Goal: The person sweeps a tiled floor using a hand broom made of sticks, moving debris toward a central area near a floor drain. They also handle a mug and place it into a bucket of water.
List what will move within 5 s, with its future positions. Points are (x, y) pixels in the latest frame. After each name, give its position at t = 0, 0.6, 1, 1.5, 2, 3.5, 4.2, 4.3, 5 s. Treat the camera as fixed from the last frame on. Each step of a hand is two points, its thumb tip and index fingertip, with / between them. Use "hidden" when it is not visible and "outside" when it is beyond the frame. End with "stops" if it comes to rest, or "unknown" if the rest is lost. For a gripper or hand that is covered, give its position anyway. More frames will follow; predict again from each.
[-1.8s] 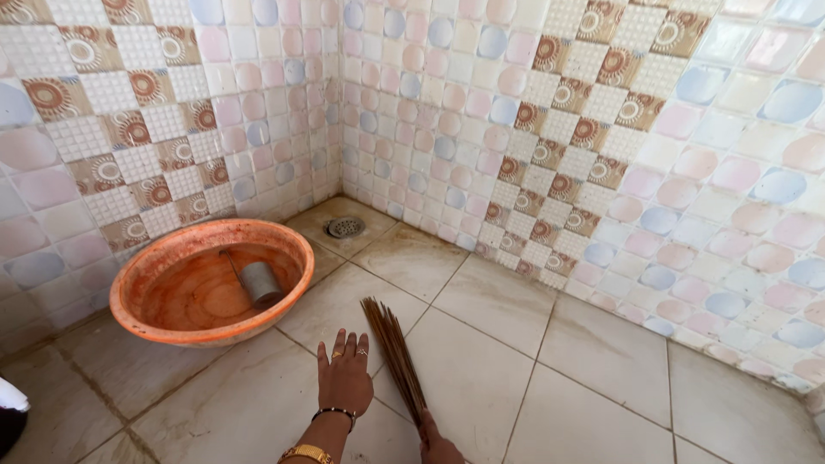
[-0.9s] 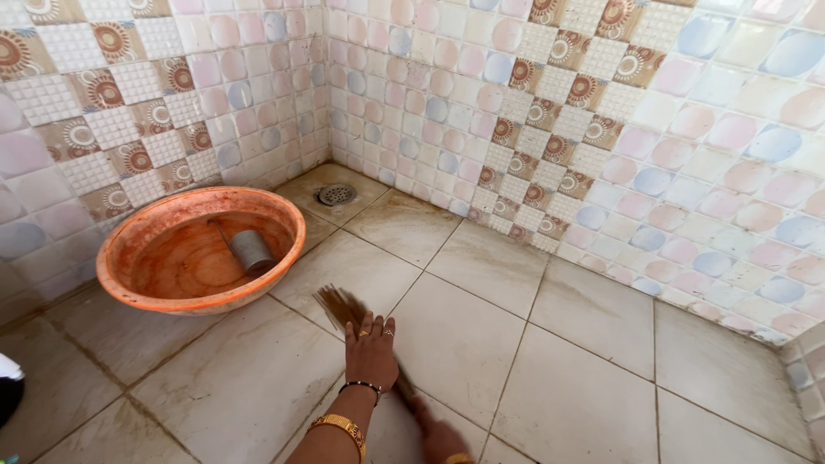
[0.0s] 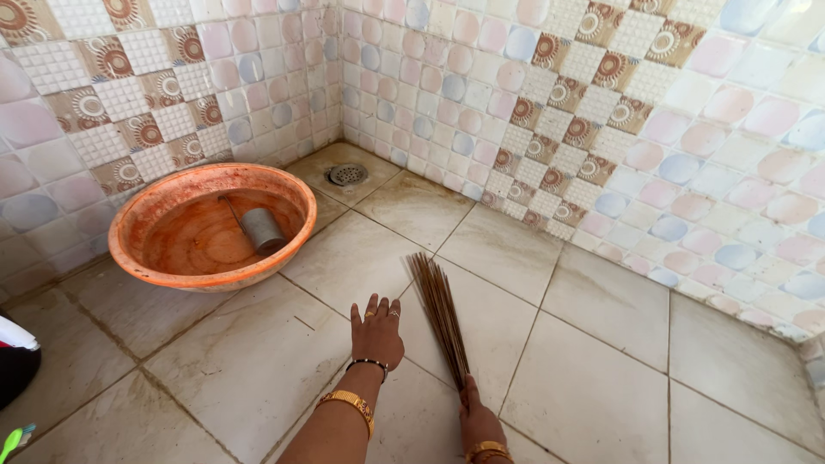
brown stick hand broom: (446, 329) (481, 339) (547, 389) (467, 316) (508, 329) (514, 317) (435, 314) (453, 311) (425, 307)
left hand: (386, 334)/(394, 301) (397, 338)/(402, 303) (407, 342)/(416, 308) (402, 349)/(413, 314) (411, 359)/(415, 323) (384, 354)/(385, 316) (388, 357)/(390, 322) (384, 358)/(387, 323) (365, 353)/(367, 319)
right hand: (461, 407)/(469, 376) (489, 409)/(502, 381) (488, 436)/(512, 415) (477, 370)/(488, 347) (479, 384)/(498, 357) (492, 373)/(511, 356) (468, 386)/(459, 345) (468, 384)/(467, 346) (442, 377)/(441, 345)

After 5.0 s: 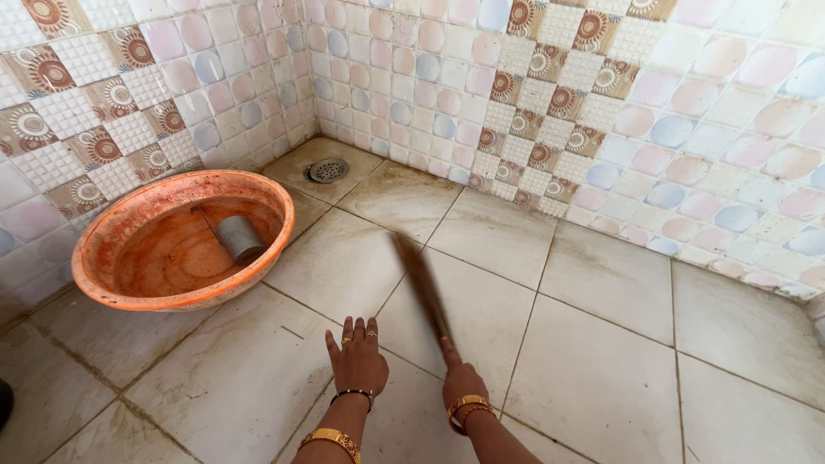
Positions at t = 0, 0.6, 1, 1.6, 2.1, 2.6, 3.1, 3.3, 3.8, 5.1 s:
brown stick hand broom: (428, 302) (478, 290) (587, 320) (556, 292) (478, 291) (641, 332) (480, 303) (487, 303) (562, 332) (415, 314)
left hand: (368, 356)/(368, 320) (385, 355)/(387, 320) (414, 344)/(411, 309) (416, 337)/(413, 306) (421, 341)/(420, 309) (450, 335)/(448, 301) (427, 350)/(425, 316) (429, 350)/(429, 316) (431, 347)/(431, 310) (407, 348)/(409, 312)
right hand: (452, 373)/(449, 340) (491, 357)/(493, 321) (554, 366)/(576, 345) (547, 353)/(557, 324) (487, 363)/(493, 330) (612, 380)/(638, 364) (493, 379)/(496, 339) (512, 381)/(512, 346) (530, 394)/(555, 371) (453, 389)/(447, 358)

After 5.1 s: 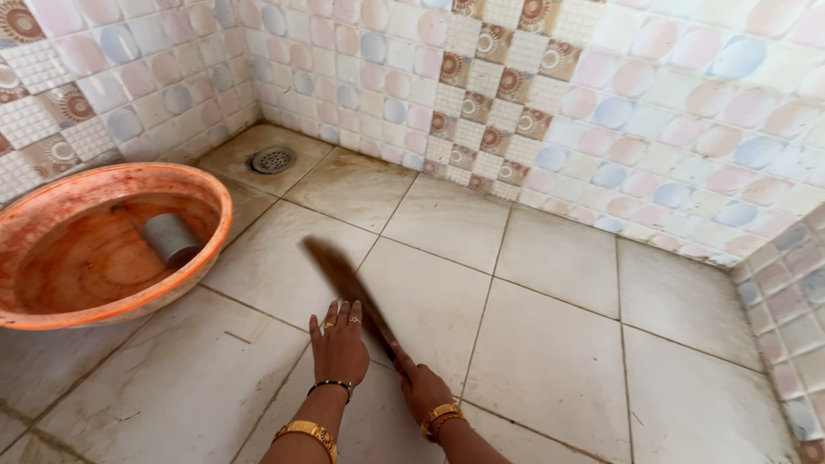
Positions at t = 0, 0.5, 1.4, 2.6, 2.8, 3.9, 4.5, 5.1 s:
brown stick hand broom: (361, 304) (413, 243) (366, 230) (467, 250) (530, 269) (617, 297) (631, 316) (605, 290)
left hand: (353, 340)/(354, 303) (318, 211)/(339, 184) (301, 228)/(321, 205) (374, 254)/(406, 241) (365, 253)/(398, 241) (429, 276)/(460, 264) (444, 279)/(476, 264) (418, 266)/(451, 254)
right hand: (403, 376)/(396, 345) (418, 299)/(418, 275) (400, 276)/(387, 253) (477, 303)/(479, 281) (523, 319)/(529, 303) (607, 345)/(616, 328) (610, 367)/(624, 347) (580, 329)/(596, 311)

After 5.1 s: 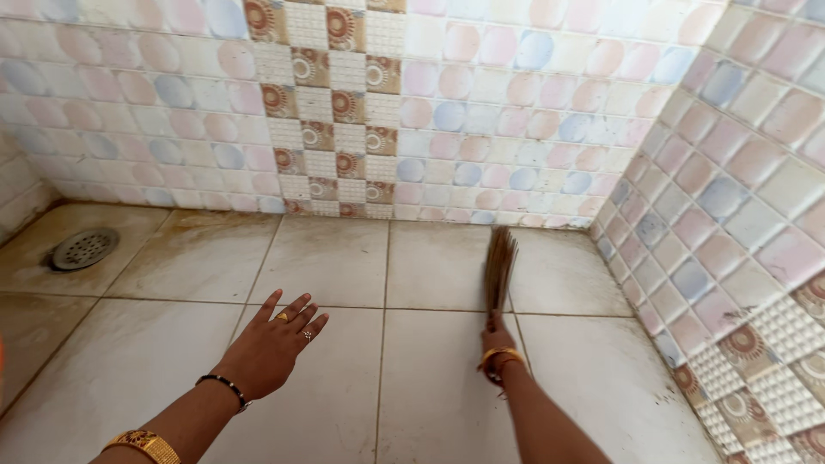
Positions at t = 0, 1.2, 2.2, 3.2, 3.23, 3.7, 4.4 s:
brown stick hand broom: (496, 286) (267, 350) (232, 268) (184, 338) (187, 332) (189, 305) (181, 293)
left hand: (285, 343)/(322, 314) (105, 368)/(121, 305) (79, 387)/(80, 335) (16, 404)/(44, 351) (21, 404)/(48, 350) (61, 395)/(91, 347) (106, 372)/(120, 328)
right hand: (485, 332)/(495, 308) (316, 404)/(304, 372) (247, 322)/(249, 296) (237, 377)/(226, 352) (235, 376)/(225, 351) (230, 352)/(223, 328) (237, 321)/(224, 300)

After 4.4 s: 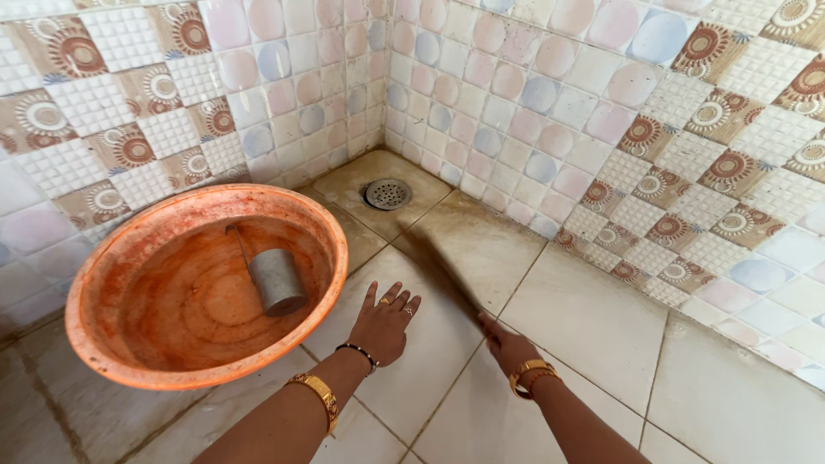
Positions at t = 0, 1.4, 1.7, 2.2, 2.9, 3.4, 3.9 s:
brown stick hand broom: (455, 285) (491, 273) (487, 271) (449, 285) (493, 284) (489, 275) (470, 275)
left hand: (393, 330)/(415, 297) (409, 332)/(427, 297) (406, 328)/(425, 294) (399, 325)/(419, 291) (402, 329)/(422, 295) (413, 325)/(432, 290) (413, 326)/(433, 292)
right hand: (489, 341)/(484, 312) (512, 329)/(506, 302) (492, 332)/(491, 305) (494, 353)/(486, 320) (517, 346)/(518, 316) (515, 336)/(517, 309) (502, 338)/(500, 310)

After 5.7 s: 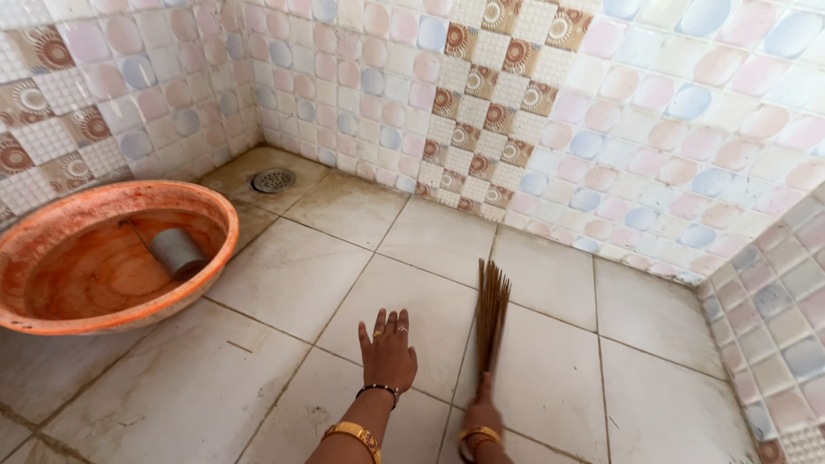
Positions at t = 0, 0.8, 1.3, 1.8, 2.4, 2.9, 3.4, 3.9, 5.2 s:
brown stick hand broom: (489, 335) (488, 321) (396, 320) (480, 326) (340, 332) (400, 310) (388, 305) (439, 304) (477, 328)
left hand: (406, 350)/(400, 314) (403, 356)/(400, 321) (397, 356)/(395, 324) (388, 354)/(389, 322) (359, 357)/(359, 323) (395, 343)/(369, 324) (391, 334)/(377, 317) (420, 350)/(413, 327) (462, 373)/(471, 358)
right hand: (473, 402)/(488, 375) (478, 382)/(491, 357) (428, 390)/(424, 358) (459, 393)/(478, 365) (406, 410)/(387, 377) (395, 374)/(421, 346) (389, 360)/(413, 336) (424, 347)/(422, 348) (452, 388)/(478, 363)

